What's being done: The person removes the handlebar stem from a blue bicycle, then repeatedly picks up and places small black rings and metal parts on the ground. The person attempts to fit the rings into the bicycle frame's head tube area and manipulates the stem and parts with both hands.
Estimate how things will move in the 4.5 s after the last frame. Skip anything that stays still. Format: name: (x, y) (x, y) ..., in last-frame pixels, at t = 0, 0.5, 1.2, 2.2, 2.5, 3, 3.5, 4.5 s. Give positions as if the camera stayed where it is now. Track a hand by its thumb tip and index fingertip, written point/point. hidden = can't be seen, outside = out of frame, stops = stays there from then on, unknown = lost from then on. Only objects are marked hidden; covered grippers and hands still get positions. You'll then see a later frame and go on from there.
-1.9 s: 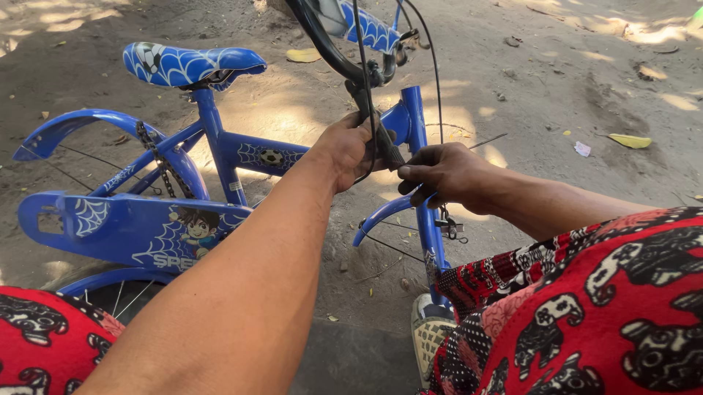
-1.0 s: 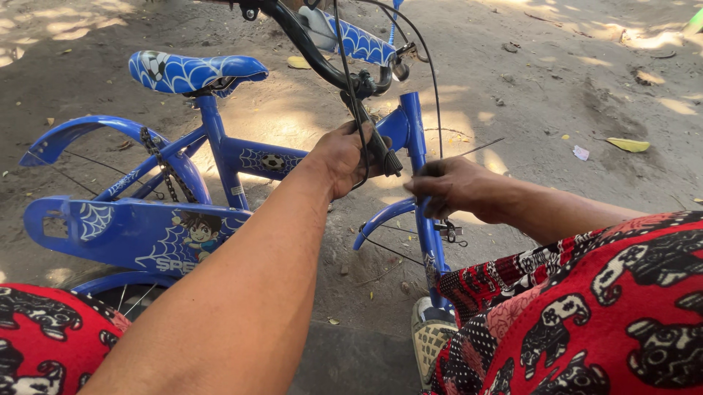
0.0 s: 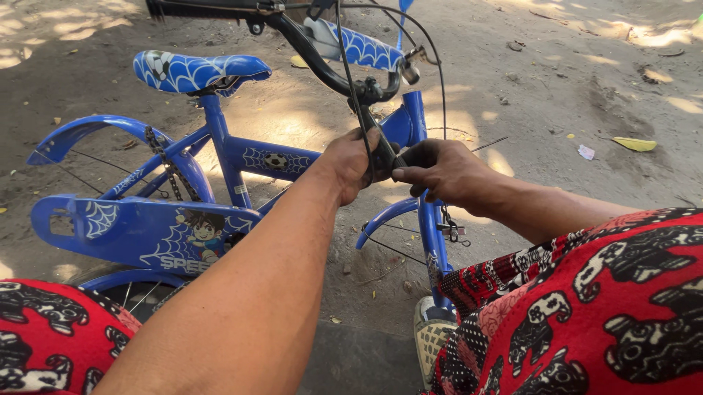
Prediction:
black handlebar with stem and blue pad: (362, 88) (357, 91) (369, 87) (361, 81) (337, 89) (319, 108) (303, 164) (303, 164)
left hand: (377, 126)/(389, 133) (373, 130)/(384, 137) (377, 133)/(387, 140) (368, 115)/(382, 122) (334, 116)/(349, 129) (322, 124)/(327, 125) (307, 145)/(316, 145) (350, 213)/(364, 218)
right hand: (396, 174)/(401, 166) (398, 171)/(400, 166) (398, 185)/(402, 177) (397, 193)/(396, 185) (402, 193)/(399, 188) (409, 203)/(405, 198) (423, 220)/(417, 220) (494, 155)/(487, 141)

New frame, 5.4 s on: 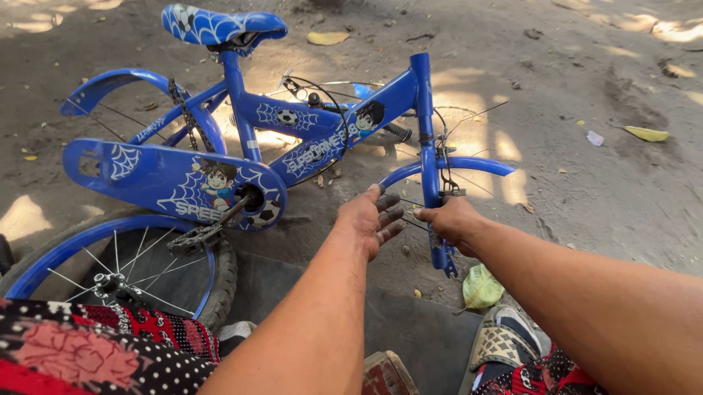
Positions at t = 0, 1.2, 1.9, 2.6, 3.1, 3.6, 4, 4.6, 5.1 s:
blue bicycle frame with saddle: (287, 117) (287, 117) (287, 117) (287, 117) (284, 111) (285, 102) (277, 102) (290, 109) (284, 112)
blue front fork with fender: (429, 170) (426, 177) (433, 179) (430, 183) (426, 185) (427, 193) (414, 201) (398, 173) (384, 176)
left hand: (374, 187)/(385, 189) (369, 188)/(385, 189) (372, 186)/(387, 189) (386, 186)/(398, 190) (372, 141)/(380, 144) (382, 102)/(392, 101) (374, 100)/(385, 104) (392, 121)/(395, 113) (363, 140)/(363, 132)
right hand: (415, 211)/(425, 221) (419, 228)/(431, 233) (436, 229)/(445, 246) (426, 228)/(442, 246) (427, 229)/(441, 227) (432, 233)/(449, 233) (433, 242)/(444, 237) (389, 214)/(400, 216) (378, 232)/(395, 227)

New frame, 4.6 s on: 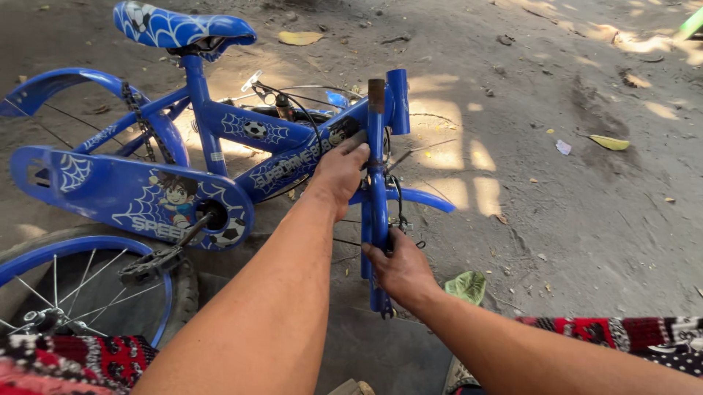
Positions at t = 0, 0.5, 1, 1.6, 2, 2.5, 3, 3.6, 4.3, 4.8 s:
blue bicycle frame with saddle: (255, 129) (250, 131) (275, 128) stops
blue front fork with fender: (377, 192) (362, 195) (366, 181) (379, 179) stops
left hand: (367, 144)/(370, 133) (335, 165)/(335, 155) (319, 214)/(324, 207) (234, 263)/(269, 255) (188, 287)/(221, 266) (138, 314)/(180, 283) outside outside outside outside
right hand: (364, 246)/(377, 246) (351, 269)/(371, 261) (332, 271)/(339, 279) (306, 264)/(298, 280) (286, 276)/(276, 294) (250, 277)/(241, 296) (194, 379)/(191, 393) outside outside outside

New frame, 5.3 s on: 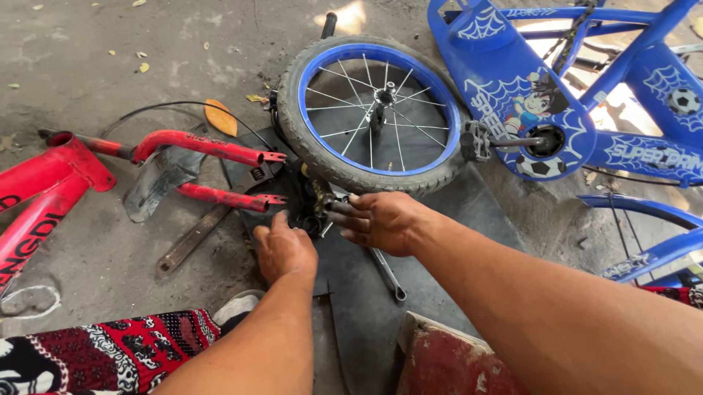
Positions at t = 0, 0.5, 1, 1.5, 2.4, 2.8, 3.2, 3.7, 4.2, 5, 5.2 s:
blue front fork with fender: (676, 247) (676, 247) (676, 247) (676, 247) (676, 247) (676, 247) (676, 247) (676, 247) (676, 247) (702, 211) (673, 216)
small black ring: hidden hidden (337, 239) (370, 257) (474, 246) (506, 239) (553, 236) (651, 230) outside outside outside
small black ring: hidden hidden hidden hidden (506, 269) (561, 270) (561, 290) hidden hidden hidden (567, 274)
slim silver metal tool: (327, 226) (327, 226) (360, 218) (360, 216) (360, 216) (360, 216) (360, 216) (360, 216) hidden hidden hidden
left hand: (297, 230)/(283, 213) (317, 233)/(296, 221) (340, 238)/(323, 241) (375, 251)/(369, 249) (467, 239)/(464, 238) (501, 232)/(498, 227) (546, 229)/(546, 228) (638, 226)/(633, 217) outside outside outside
right hand: (355, 198)/(341, 201) (365, 230)/(363, 232) (365, 244)/(366, 246) (384, 255)/(381, 259) (500, 257)/(486, 263) (549, 257)/(533, 259) (556, 293)/(543, 282) (664, 243)/(635, 249) outside outside outside

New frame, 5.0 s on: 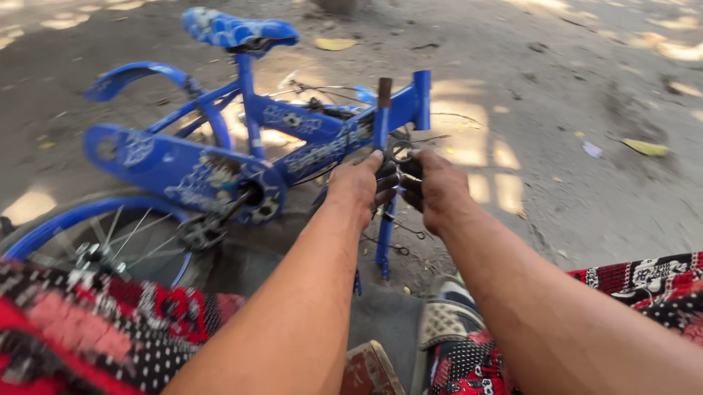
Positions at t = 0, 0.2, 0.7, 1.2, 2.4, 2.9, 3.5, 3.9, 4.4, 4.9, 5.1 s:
small black ring: (402, 155) (428, 157) (436, 146) (428, 143) (437, 142) (433, 144) (417, 163) (396, 182) (333, 219) (324, 228) (323, 231)
left hand: (378, 154)/(382, 159) (409, 157)/(415, 162) (405, 153)/(416, 159) (406, 154)/(420, 157) (405, 154)/(417, 160) (402, 155)/(416, 160) (405, 169)/(408, 168) (399, 192)/(389, 190) (320, 214)/(329, 222) (309, 227)/(319, 235) (309, 229)/(319, 237)
right hand: (416, 152)/(411, 157) (444, 154)/(435, 159) (448, 147)/(441, 153) (440, 138)/(430, 150) (449, 137)/(439, 143) (440, 138)/(435, 144) (430, 159)/(426, 167) (407, 170)/(408, 181) (342, 214)/(343, 219) (333, 229)/(336, 235) (327, 231)/(337, 228)

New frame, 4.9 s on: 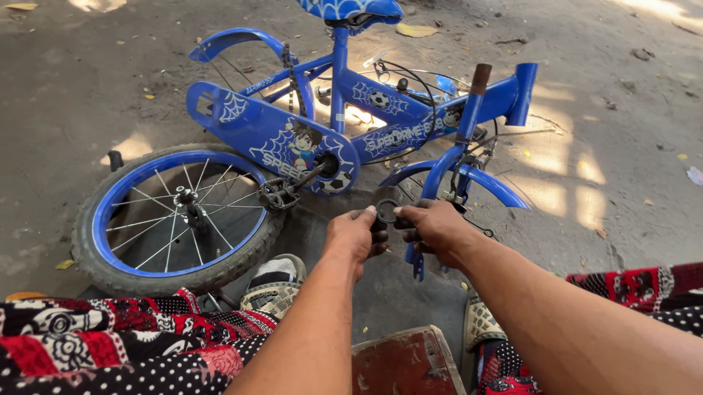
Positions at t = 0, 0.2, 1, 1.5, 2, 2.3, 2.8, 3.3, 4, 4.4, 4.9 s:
small black ring: (387, 210) (386, 212) (377, 222) (383, 220) (372, 224) (378, 223) (371, 226) (376, 226) (379, 230) (384, 229) (375, 222)
left hand: (373, 207)/(380, 216) (372, 208)/(379, 218) (372, 208)/(376, 216) (378, 210)/(381, 219) (359, 216)/(363, 225) (364, 215)/(368, 224) (360, 214)/(359, 222) (361, 225)/(367, 225) (367, 234)/(371, 232) (372, 236)/(374, 233) (365, 224)/(368, 226)
right hand: (397, 211)/(398, 218) (391, 212)/(400, 211) (381, 227)/(384, 218) (381, 226)/(390, 222) (395, 218)/(393, 225) (395, 222)/(392, 230) (386, 227)/(382, 230) (391, 224)/(388, 231) (393, 226)/(390, 230) (396, 224)/(393, 229) (387, 228)/(391, 223)

